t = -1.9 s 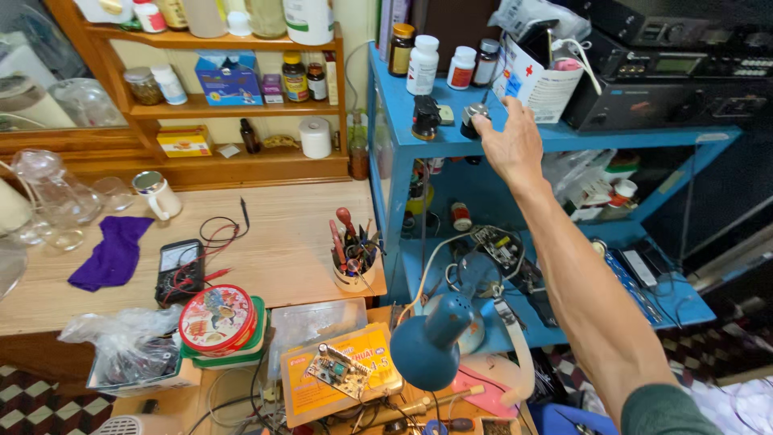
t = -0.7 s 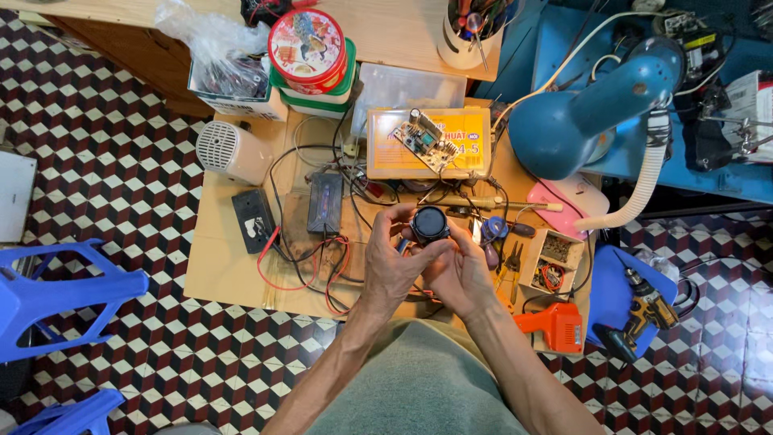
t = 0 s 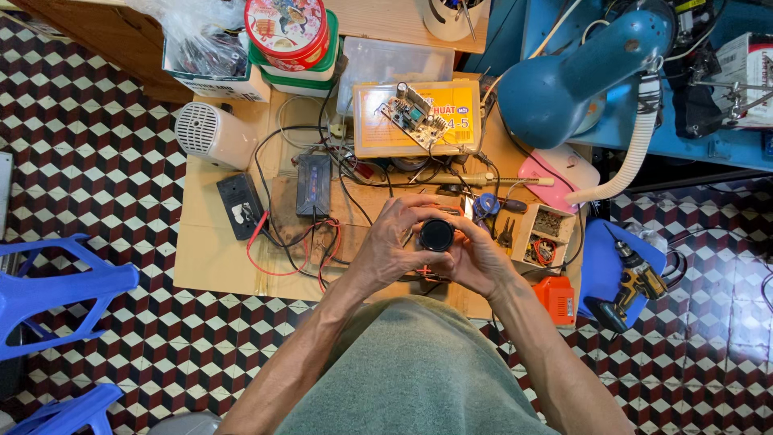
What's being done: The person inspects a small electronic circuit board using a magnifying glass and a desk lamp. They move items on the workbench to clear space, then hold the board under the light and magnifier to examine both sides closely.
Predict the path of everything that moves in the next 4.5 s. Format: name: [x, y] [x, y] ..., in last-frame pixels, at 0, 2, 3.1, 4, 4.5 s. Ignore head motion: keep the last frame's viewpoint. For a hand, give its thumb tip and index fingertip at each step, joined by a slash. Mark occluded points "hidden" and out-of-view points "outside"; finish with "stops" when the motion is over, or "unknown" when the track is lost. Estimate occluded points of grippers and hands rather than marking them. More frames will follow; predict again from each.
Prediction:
flat plastic case with yellow label: [417, 117] [417, 117] [410, 106] [321, 103] [314, 102]
small circuit board: [414, 116] [414, 116] [409, 110] [315, 107] [308, 106]
orange digital multimeter: hidden [437, 179] [437, 179] [478, 235] [536, 242]
left hand: [447, 263]/[442, 218] [357, 139]/[344, 134] [358, 123]/[365, 118] [269, 139]/[279, 130] [261, 140]/[271, 128]
right hand: [451, 215]/[431, 220] [724, 23]/[730, 1] [432, 196]/[423, 198] [454, 273]/[506, 254] [506, 268]/[562, 255]

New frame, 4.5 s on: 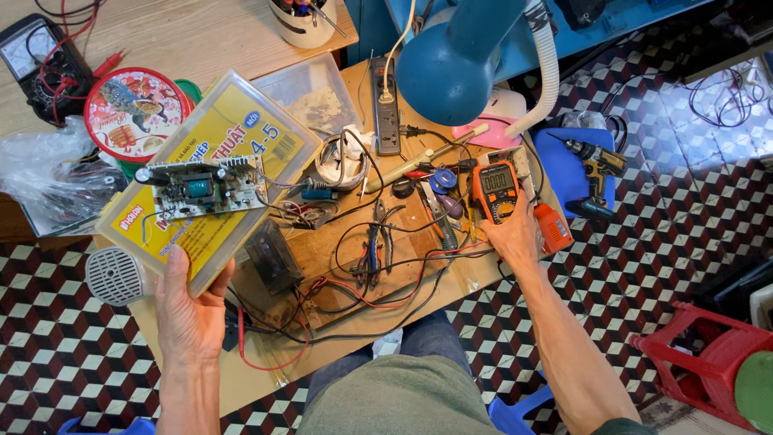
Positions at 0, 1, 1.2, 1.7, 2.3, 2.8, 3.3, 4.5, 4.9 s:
flat plastic case with yellow label: [209, 181] [182, 192] [179, 209] [199, 212] [202, 215] [181, 211] [180, 207] [168, 202] [172, 185]
small circuit board: [205, 188] [176, 198] [172, 212] [195, 220] [196, 221] [170, 215] [169, 214] [160, 206] [166, 189]
orange digital multimeter: [498, 193] [290, 343] [265, 333] [217, 342] stops
blue-handled pliers: [379, 239] [379, 239] [379, 239] [379, 239] [383, 249] [436, 243] [440, 249] stops
red-handled cutters: [365, 261] [365, 261] [365, 261] [365, 261] [365, 261] [365, 261] [375, 249] [442, 232] [484, 213]
left hand: [175, 252]/[181, 230] [137, 287]/[148, 259] [130, 302]/[143, 272] [141, 296]/[160, 271] [140, 290]/[157, 260] [129, 285]/[144, 260] [128, 286]/[142, 258] [119, 275]/[138, 249] [124, 259]/[138, 234]
right hand: [483, 224]/[524, 184] [323, 357]/[324, 301] [286, 352]/[299, 295] [233, 355]/[249, 289] [387, 270]/[397, 255] [440, 265]/[450, 258] [353, 277]/[365, 259] [468, 264]/[467, 246] [485, 222]/[492, 210]

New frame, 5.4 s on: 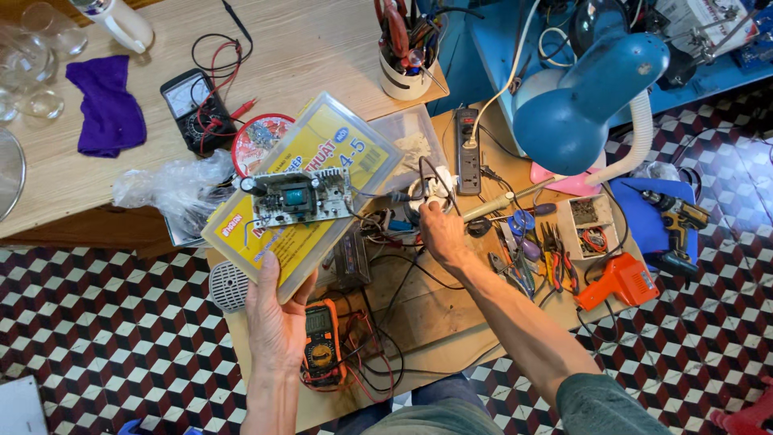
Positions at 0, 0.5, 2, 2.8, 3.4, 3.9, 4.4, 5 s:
flat plastic case with yellow label: [302, 196] [315, 188] [389, 239] [410, 260] [412, 254] [425, 260] [462, 293] [464, 288]
small circuit board: [300, 199] [309, 193] [385, 241] [406, 262] [407, 258] [421, 264] [460, 290] [462, 285]
metal can stuffed with white tissue: [430, 193] [407, 267] [456, 288] [438, 289] stops
left hand: [268, 258]/[272, 241] [274, 257]/[279, 236] [335, 295]/[347, 279] [354, 308]/[367, 292] [353, 306]/[366, 290] [366, 310]/[376, 292] [424, 323]/[426, 303] [423, 321]/[419, 303]
right hand: [418, 214]/[422, 208] [415, 303]/[418, 295] [443, 305]/[446, 284] [448, 286]/[440, 271] [441, 304]/[445, 283] [442, 343]/[438, 308] [498, 333]/[490, 319] [529, 326]/[526, 319]

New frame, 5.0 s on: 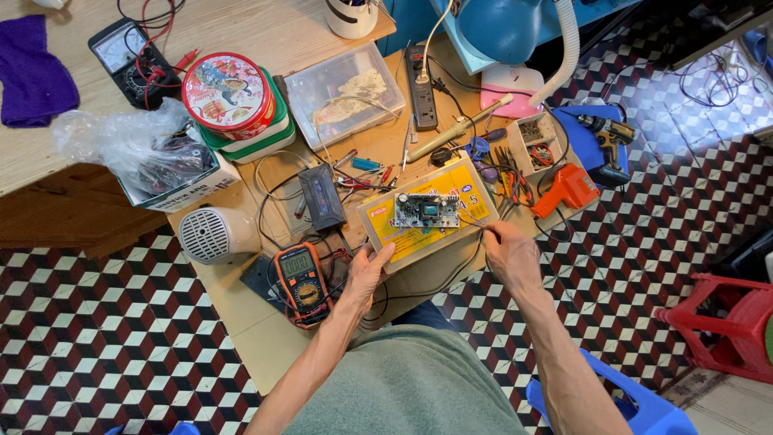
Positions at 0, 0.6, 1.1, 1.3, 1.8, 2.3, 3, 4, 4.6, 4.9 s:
flat plastic case with yellow label: [429, 214] [422, 204] [400, 205] [404, 206] [390, 148] [347, 77] stops
small circuit board: [426, 210] [424, 200] [401, 201] [404, 203] [394, 148] [352, 73] stops
round red tin with picture lid: [226, 93] [226, 93] [226, 93] [226, 93] [226, 93] [226, 93] [212, 91] [298, 203] [298, 199] [306, 203]
plastic container with green lid: [245, 116] [245, 116] [245, 116] [245, 116] [245, 116] [245, 116] [245, 116] [235, 114] [226, 106] [245, 97]
left hand: [395, 240]/[389, 232] [356, 230]/[343, 223] [337, 246]/[332, 245] [355, 236]/[351, 232] [344, 185]/[349, 181] [302, 86]/[307, 92] [220, 105]/[220, 129] [300, 220]/[304, 236] [295, 209]/[303, 221] [311, 218]/[312, 222]
right hand: [488, 231]/[486, 227] [478, 181]/[486, 165] [445, 162]/[437, 166] [442, 176]/[432, 178] [448, 122]/[435, 121] [406, 119]/[410, 94] [247, 82]/[255, 94] [255, 108]/[264, 119] [245, 89]/[252, 94] [288, 93]/[299, 90]

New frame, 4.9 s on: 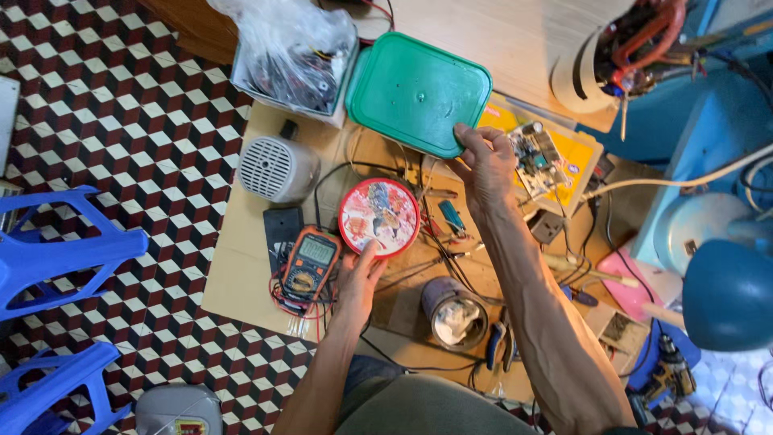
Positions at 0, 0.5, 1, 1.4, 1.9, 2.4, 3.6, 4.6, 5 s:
metal can stuffed with white tissue: [454, 315] [454, 315] [454, 315] [454, 315] [505, 276] [356, 177] [339, 164] stops
round red tin with picture lid: [379, 217] [372, 305] [425, 305] [450, 290] stops
plastic container with green lid: [420, 94] [509, 284] [565, 362] [470, 365] [439, 328] [448, 339] stops
plastic container with green lid: [358, 85] [358, 85] [358, 85] [358, 85] [358, 85] [358, 85] [397, 93] [478, 291] [449, 337]
left hand: [371, 240]/[369, 233] [366, 341]/[350, 313] [415, 324]/[400, 303] [469, 309]/[458, 257] [510, 311]/[523, 246] [386, 194]/[338, 136] [404, 104]/[397, 122] [462, 337]/[457, 331] [408, 369]/[396, 374]
right hand: [461, 127]/[473, 131] [551, 334]/[548, 314] [597, 419]/[595, 396] [506, 396]/[513, 369] [477, 353]/[481, 325] [494, 319]/[495, 303] [466, 220]/[464, 212] [505, 317]/[501, 283] [487, 353]/[494, 323]

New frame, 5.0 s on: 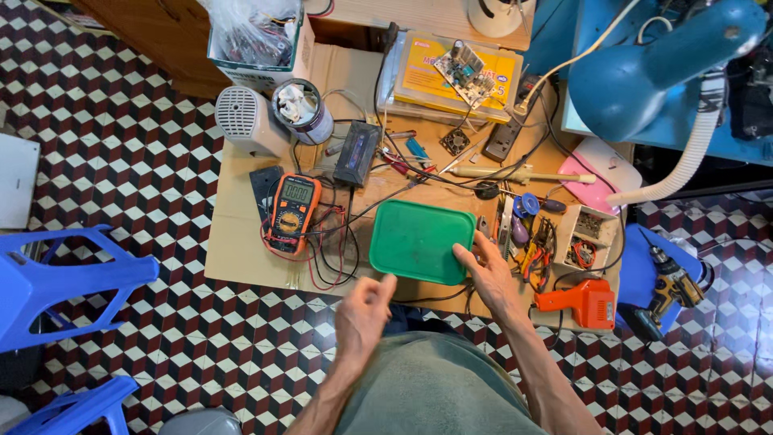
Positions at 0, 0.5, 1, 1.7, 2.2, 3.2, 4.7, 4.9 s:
small circuit board: [465, 74] [465, 74] [465, 74] [465, 74] [465, 74] [465, 74] [467, 221] [467, 220]
plastic container with green lid: [422, 242] [425, 236] [426, 238] [423, 248] [434, 247] [448, 226] stops
left hand: [392, 281]/[385, 295] [399, 220]/[383, 202] [395, 220]/[383, 206] [372, 213]/[396, 211] [378, 222]/[404, 222] [459, 106]/[496, 64] [450, 234]/[465, 201] [450, 234]/[468, 195]
right hand: [458, 249]/[465, 232] [456, 216]/[450, 210] [465, 219]/[457, 208] [480, 226]/[456, 220] [471, 233]/[451, 233] [531, 227]/[515, 227] [497, 269]/[485, 270] [487, 263]/[481, 249]

